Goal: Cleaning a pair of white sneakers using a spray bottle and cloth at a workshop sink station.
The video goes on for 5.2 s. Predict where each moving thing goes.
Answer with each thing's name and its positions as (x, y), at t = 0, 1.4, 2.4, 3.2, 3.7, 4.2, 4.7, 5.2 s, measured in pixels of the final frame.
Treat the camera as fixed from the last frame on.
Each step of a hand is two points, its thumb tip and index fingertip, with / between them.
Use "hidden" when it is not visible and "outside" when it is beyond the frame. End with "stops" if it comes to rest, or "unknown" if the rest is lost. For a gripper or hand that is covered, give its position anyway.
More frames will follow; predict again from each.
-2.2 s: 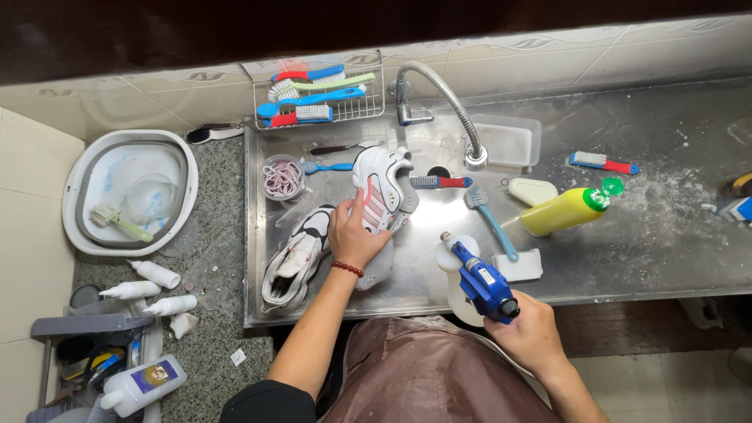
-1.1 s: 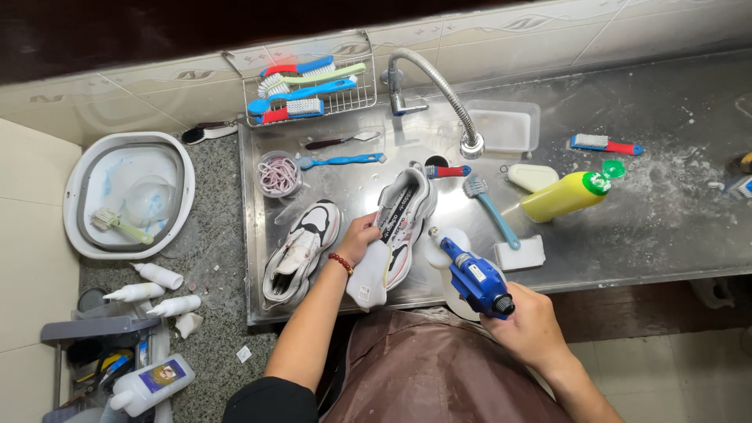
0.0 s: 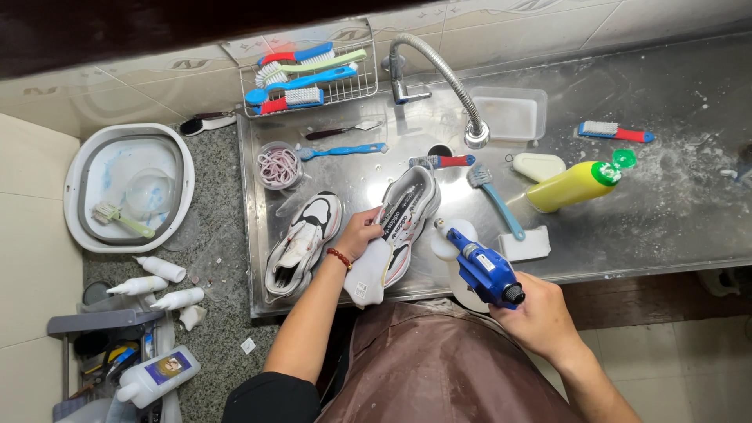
white sneaker with pink stripes: (399, 228) (395, 232) (384, 206) (396, 182) (402, 226) stops
blue spray gun with white bottle: (482, 269) (482, 267) (532, 267) (503, 271) (505, 263) stops
left hand: (380, 231)/(394, 214) (377, 235)/(380, 205) (380, 228)/(366, 187) (384, 202)/(400, 173) (394, 232)/(395, 207) (392, 236)/(398, 206) (392, 240)/(397, 207) (391, 245)/(398, 209)
right hand: (494, 306)/(491, 286) (492, 301)/(489, 283) (524, 310)/(526, 292) (505, 307)/(510, 289) (507, 301)/(514, 284) stops

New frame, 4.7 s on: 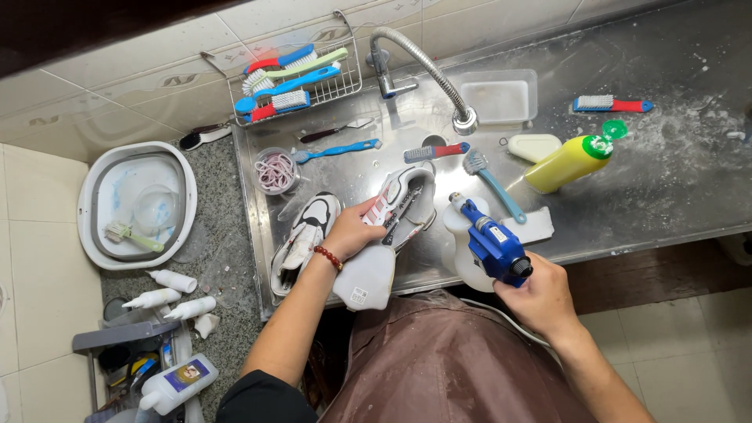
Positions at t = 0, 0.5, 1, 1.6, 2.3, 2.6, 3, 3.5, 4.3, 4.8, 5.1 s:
white sneaker with pink stripes: (391, 221) (392, 221) (391, 217) (390, 214) (390, 211) (385, 202) stops
blue spray gun with white bottle: (492, 247) (490, 245) (490, 243) (482, 245) (479, 247) (480, 248) (478, 250) (478, 252) (480, 248) (486, 242) (493, 244)
left hand: (382, 232)/(386, 199) (381, 237)/(386, 201) (380, 239)/(379, 196) (381, 241)/(379, 195) (382, 243)/(379, 195) (382, 239)/(377, 191) (374, 231)/(369, 183) stops
right hand: (498, 280)/(504, 264) (497, 280)/(502, 262) (497, 280)/(502, 263) (492, 279)/(495, 264) (491, 281)/(492, 263) (491, 282)/(492, 263) (489, 288)/(489, 267) (489, 290)/(487, 267) (491, 284)/(493, 267) (496, 278)/(502, 265) (502, 280)/(509, 267)

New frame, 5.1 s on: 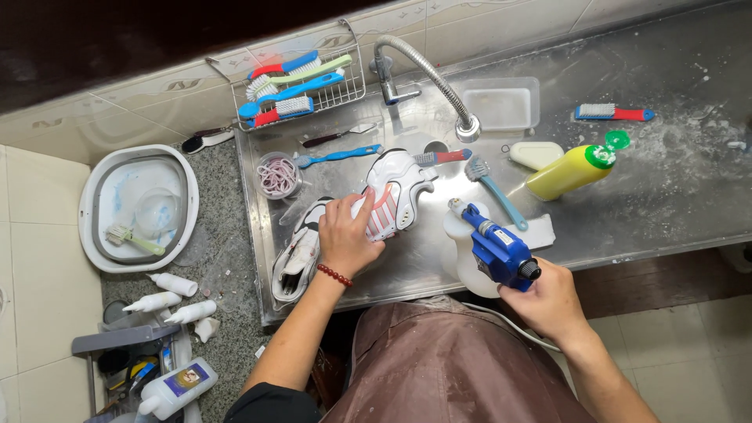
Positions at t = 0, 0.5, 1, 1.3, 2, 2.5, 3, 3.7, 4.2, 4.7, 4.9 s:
white sneaker with pink stripes: (384, 203) (382, 199) (378, 183) (380, 172) (388, 156) (389, 188) (385, 177) (382, 181) (384, 187) (390, 194) (391, 194)
blue spray gun with white bottle: (495, 250) (482, 262) (545, 273) (572, 291) (504, 301) (494, 286) (493, 289) (491, 281) (492, 271) stops
left hand: (378, 239)/(372, 192) (376, 236)/(371, 191) (381, 217)/(366, 175) (386, 205)/(364, 164) (374, 174)/(395, 154) (391, 205)/(375, 170) (383, 206)/(374, 173) (383, 209)/(368, 175) (386, 213)/(368, 181) (391, 221)/(372, 188) (390, 223)/(375, 188)
right hand: (504, 286)/(510, 273) (496, 298)/(502, 276) (532, 318)/(533, 299) (550, 337)/(544, 316) (510, 339)/(515, 317) (501, 323)/(506, 298) (502, 330)/(505, 295) (502, 320)/(506, 287) (502, 308)/(505, 278) stops

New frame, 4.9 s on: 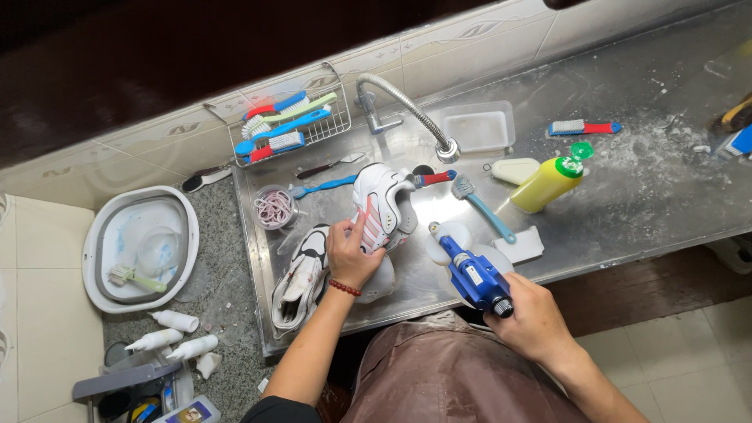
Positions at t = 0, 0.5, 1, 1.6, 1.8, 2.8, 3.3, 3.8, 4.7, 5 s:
white sneaker with pink stripes: (378, 217) (381, 217) (379, 224) (390, 244) (393, 253) (395, 259) stops
left hand: (379, 245)/(363, 213) (380, 247)/(366, 215) (377, 245)/(360, 214) (363, 243)/(377, 228) (366, 251)/(381, 237) (365, 262)/(386, 246) (364, 263)/(383, 246) (366, 266)/(388, 247) stops
right hand: (487, 313)/(488, 286) (483, 316)/(484, 285) (493, 312)/(493, 289) (497, 316)/(488, 292) (494, 317)/(485, 291) (492, 323)/(483, 296) (492, 325)/(487, 298) (493, 320)/(496, 301) (495, 316)/(493, 294) (494, 315)/(493, 294)

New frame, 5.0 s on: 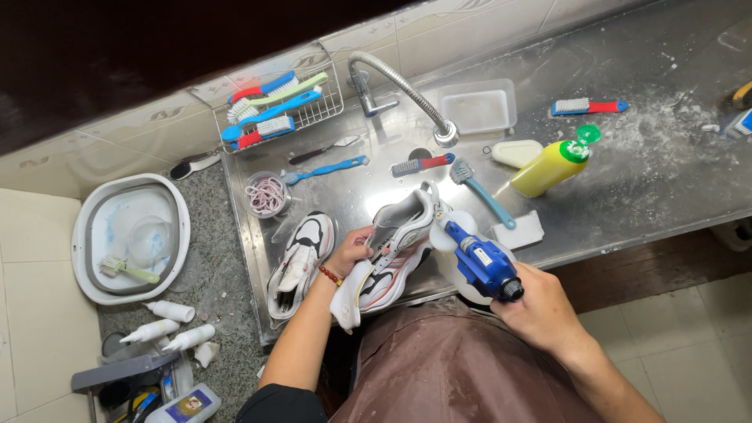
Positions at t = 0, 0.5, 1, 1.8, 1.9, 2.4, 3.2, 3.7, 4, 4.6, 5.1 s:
white sneaker with pink stripes: (394, 247) (395, 248) (395, 247) (380, 201) (382, 198) (372, 190) (372, 212) (368, 204) (367, 203) (372, 204) (383, 223)
left hand: (368, 255)/(392, 232) (371, 256)/(393, 234) (373, 252)/(390, 228) (380, 226)/(366, 194) (383, 225)/(369, 193) (369, 205)/(375, 194) (372, 230)/(355, 206) (372, 228)/(351, 205) (372, 230)/(351, 205) (376, 235)/(358, 209) (372, 235)/(357, 210)
right hand: (496, 301)/(495, 280) (495, 299)/(497, 279) (498, 302)/(496, 281) (498, 307)/(494, 285) (498, 309)/(493, 285) (500, 307)/(495, 283) (486, 302)/(484, 282) (487, 303)/(479, 279) (489, 304)/(483, 282) (489, 296)/(485, 275) (491, 296)/(488, 275)

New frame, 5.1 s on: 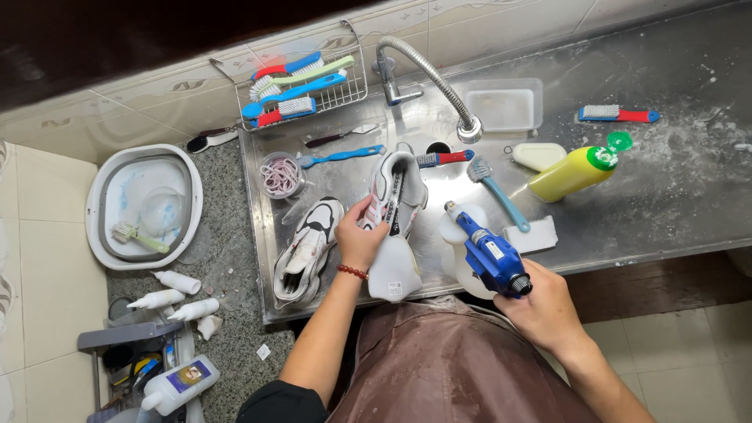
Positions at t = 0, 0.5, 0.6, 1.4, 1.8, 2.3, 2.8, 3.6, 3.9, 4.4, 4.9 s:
white sneaker with pink stripes: (395, 211) (400, 226) (401, 226) (403, 232) (402, 229) (401, 223) (401, 218) (394, 202) stops
left hand: (383, 223)/(370, 196) (384, 227)/(383, 205) (384, 227)/(384, 205) (386, 233)/(385, 208) (390, 237)/(387, 209) (394, 237)/(388, 208) (396, 239)/(389, 207) (391, 238)/(386, 203) stops

